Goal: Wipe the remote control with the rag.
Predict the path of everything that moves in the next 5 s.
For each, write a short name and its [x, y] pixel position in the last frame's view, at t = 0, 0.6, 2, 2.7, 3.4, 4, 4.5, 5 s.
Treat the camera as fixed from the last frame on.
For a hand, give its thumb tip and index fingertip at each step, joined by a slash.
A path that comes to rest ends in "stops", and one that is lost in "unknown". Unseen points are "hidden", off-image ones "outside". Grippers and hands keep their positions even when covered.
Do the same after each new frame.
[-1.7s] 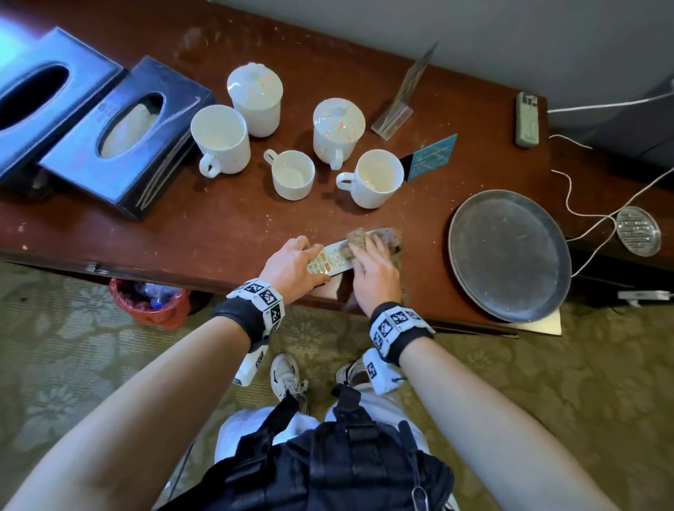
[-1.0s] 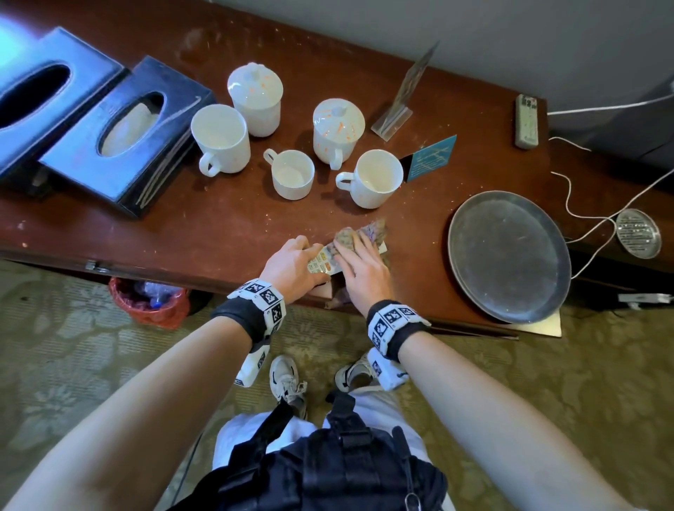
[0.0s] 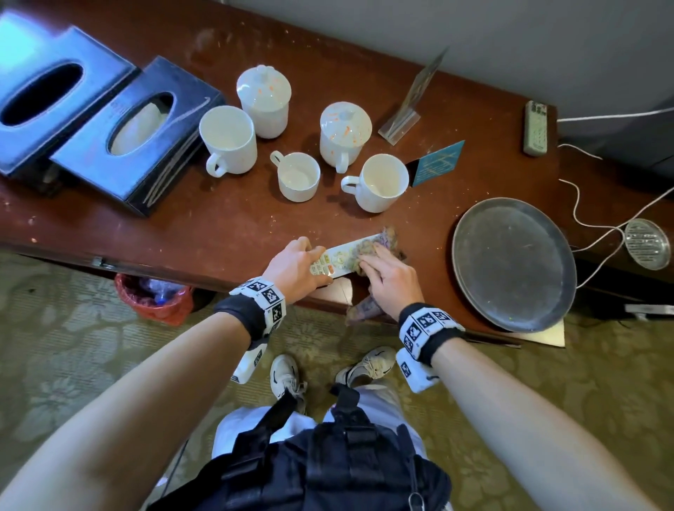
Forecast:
white remote control with display: [348, 257] [351, 260] [338, 262] [340, 261] [329, 264] [348, 258] [323, 268] [330, 270]
brown rag: [381, 247] [387, 252] [381, 242] [378, 244] [369, 248] [390, 246] [366, 241] [369, 241]
left hand: [331, 276]/[320, 245] [331, 281]/[320, 255] [323, 282]/[319, 256] [324, 283]/[322, 258] [324, 284]/[321, 259] [324, 287]/[319, 255] [328, 282]/[325, 261] [329, 283]/[327, 263]
right hand: [365, 267]/[359, 258] [386, 265]/[380, 256] [354, 255]/[354, 243] [360, 257]/[359, 243] [341, 271]/[337, 258] [376, 256]/[373, 244] [341, 268]/[338, 256] [347, 261]/[342, 251]

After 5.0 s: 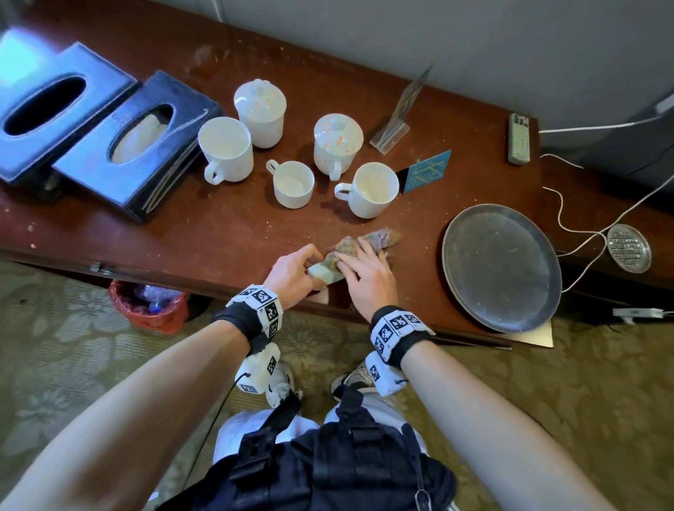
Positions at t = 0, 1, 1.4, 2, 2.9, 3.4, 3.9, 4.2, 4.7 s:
white remote control with display: [324, 273] [354, 257] [354, 255] [329, 273] [350, 272] [356, 269] [348, 272] [356, 275] [355, 273]
brown rag: [362, 244] [389, 247] [385, 257] [371, 249] [385, 253] [392, 254] [387, 252] [385, 253] [374, 254]
left hand: [324, 285]/[321, 267] [337, 282]/[332, 248] [338, 283]/[329, 251] [336, 285]/[326, 252] [338, 288]/[330, 257] [339, 289]/[332, 258] [342, 290]/[333, 257] [343, 298]/[334, 269] [344, 286]/[342, 261]
right hand: [341, 264]/[336, 255] [384, 256]/[380, 241] [364, 297]/[369, 247] [344, 277]/[338, 265] [376, 274]/[366, 258] [385, 275]/[373, 257] [368, 278]/[358, 244] [381, 275]/[370, 248] [383, 286]/[365, 252]

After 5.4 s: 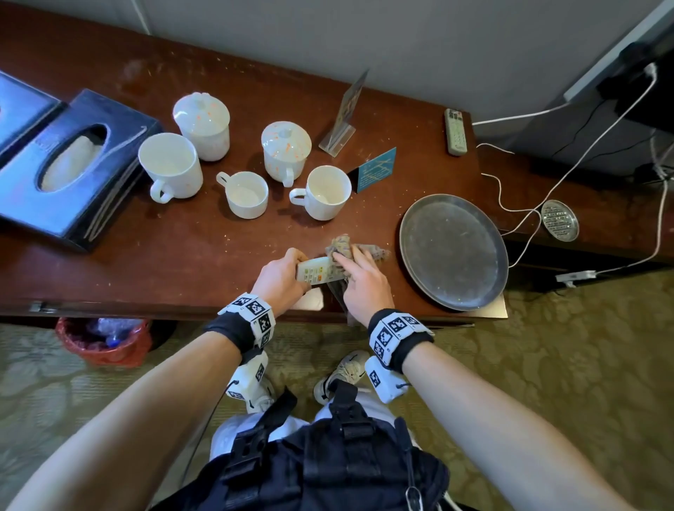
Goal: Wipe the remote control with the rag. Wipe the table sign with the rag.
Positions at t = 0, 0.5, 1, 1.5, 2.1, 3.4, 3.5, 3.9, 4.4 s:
white remote control with display: [323, 270] [324, 264] [320, 263] [336, 257] [396, 219] [444, 118] [438, 119] [431, 129] [435, 126]
brown rag: [348, 251] [355, 248] [354, 241] [384, 249] [453, 199] [498, 139] [493, 140] [481, 147] [486, 162]
left hand: [308, 284]/[302, 261] [305, 280]/[300, 265] [298, 276]/[293, 252] [323, 279]/[312, 251] [389, 246]/[371, 222] [456, 132]/[434, 125] [452, 133]/[430, 127] [444, 139]/[426, 136] [452, 139]/[424, 125]
right hand: [356, 280]/[334, 251] [365, 274]/[346, 246] [356, 263]/[348, 235] [390, 250]/[384, 230] [460, 203]/[463, 176] [506, 133]/[509, 115] [500, 135]/[502, 117] [489, 142]/[488, 129] [495, 157]/[494, 144]

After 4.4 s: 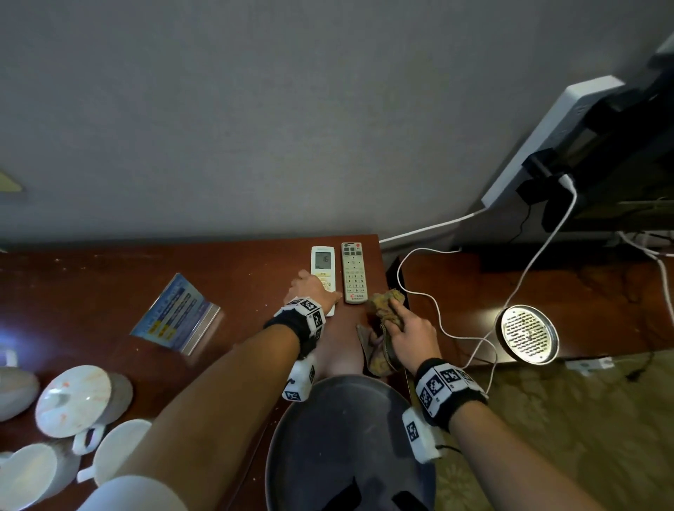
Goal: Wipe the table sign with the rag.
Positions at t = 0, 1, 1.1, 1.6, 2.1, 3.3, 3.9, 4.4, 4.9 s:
brown rag: [381, 327] [280, 390] [264, 385] [228, 356] [223, 360] outside outside outside outside
clear acrylic table sign: [176, 316] [176, 316] [176, 316] [181, 315] [187, 308] [174, 493] outside outside outside
left hand: [340, 294]/[307, 280] [172, 400]/[130, 361] [151, 404]/[109, 367] [133, 350]/[122, 326] [123, 320]/[135, 313] outside outside outside outside
right hand: [388, 323]/[390, 297] [284, 384]/[279, 343] [267, 379]/[264, 339] [224, 352]/[226, 317] [222, 353]/[229, 321] outside/[239, 492] outside outside outside

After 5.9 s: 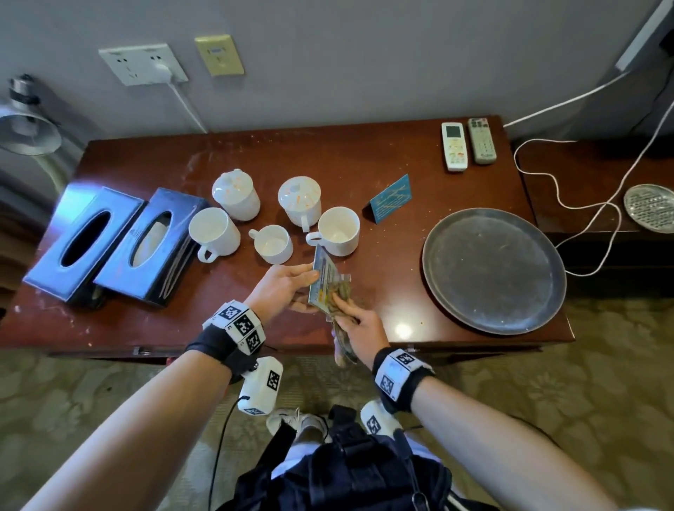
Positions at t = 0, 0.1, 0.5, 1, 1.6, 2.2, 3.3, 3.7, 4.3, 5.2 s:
brown rag: [339, 313] [340, 310] [340, 305] [341, 305] [342, 298] [379, 288] [400, 285] [367, 294] [368, 289] [379, 303]
clear acrylic table sign: [323, 280] [326, 282] [326, 281] [325, 282] [329, 281] [339, 296] [368, 289] [347, 282] [355, 277] [363, 273]
left hand: [317, 272]/[329, 269] [322, 273]/[333, 270] [322, 273]/[334, 270] [322, 272]/[333, 270] [329, 272]/[339, 271] [322, 268]/[335, 268] [366, 261]/[367, 260] [333, 272]/[343, 265] [349, 265]/[362, 263] [360, 264]/[370, 262]
right hand: [336, 315]/[327, 292] [338, 304]/[331, 282] [339, 301]/[332, 279] [337, 296]/[331, 276] [337, 283]/[332, 268] [378, 273]/[368, 257] [401, 265]/[392, 251] [364, 276]/[357, 262] [363, 276]/[354, 262] [379, 300]/[369, 279]

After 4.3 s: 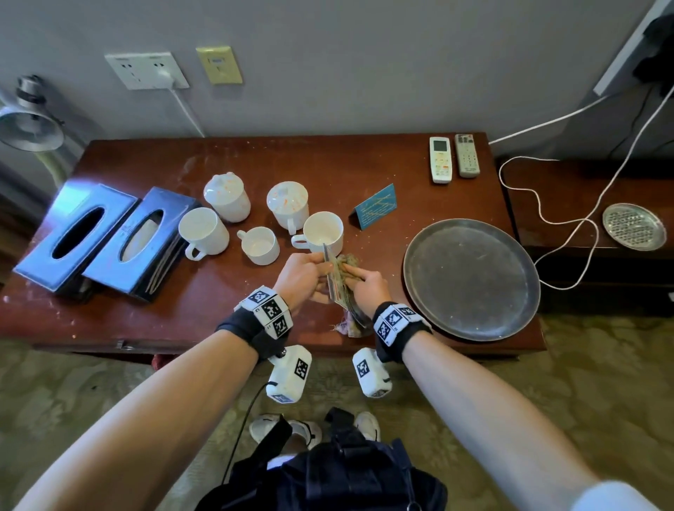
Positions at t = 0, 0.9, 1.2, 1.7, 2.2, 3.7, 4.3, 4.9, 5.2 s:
brown rag: [348, 291] [356, 305] [356, 292] [356, 291] [348, 302] [350, 290] [352, 289] [374, 312] [358, 275]
clear acrylic table sign: [333, 277] [341, 274] [346, 275] [342, 277] [328, 280] [337, 274] [339, 276] [346, 282] [335, 283]
left hand: [327, 266]/[340, 264] [338, 265]/[348, 264] [345, 264]/[355, 263] [336, 265]/[348, 261] [316, 268]/[328, 262] [334, 264]/[344, 260] [337, 263]/[347, 261] [340, 263]/[348, 257] [321, 265]/[330, 259]
right hand: [343, 278]/[335, 264] [357, 302]/[347, 280] [352, 272]/[346, 258] [351, 275]/[345, 260] [345, 279]/[337, 266] [350, 286]/[345, 267] [353, 276]/[348, 260] [375, 297]/[367, 279] [365, 291]/[347, 274]

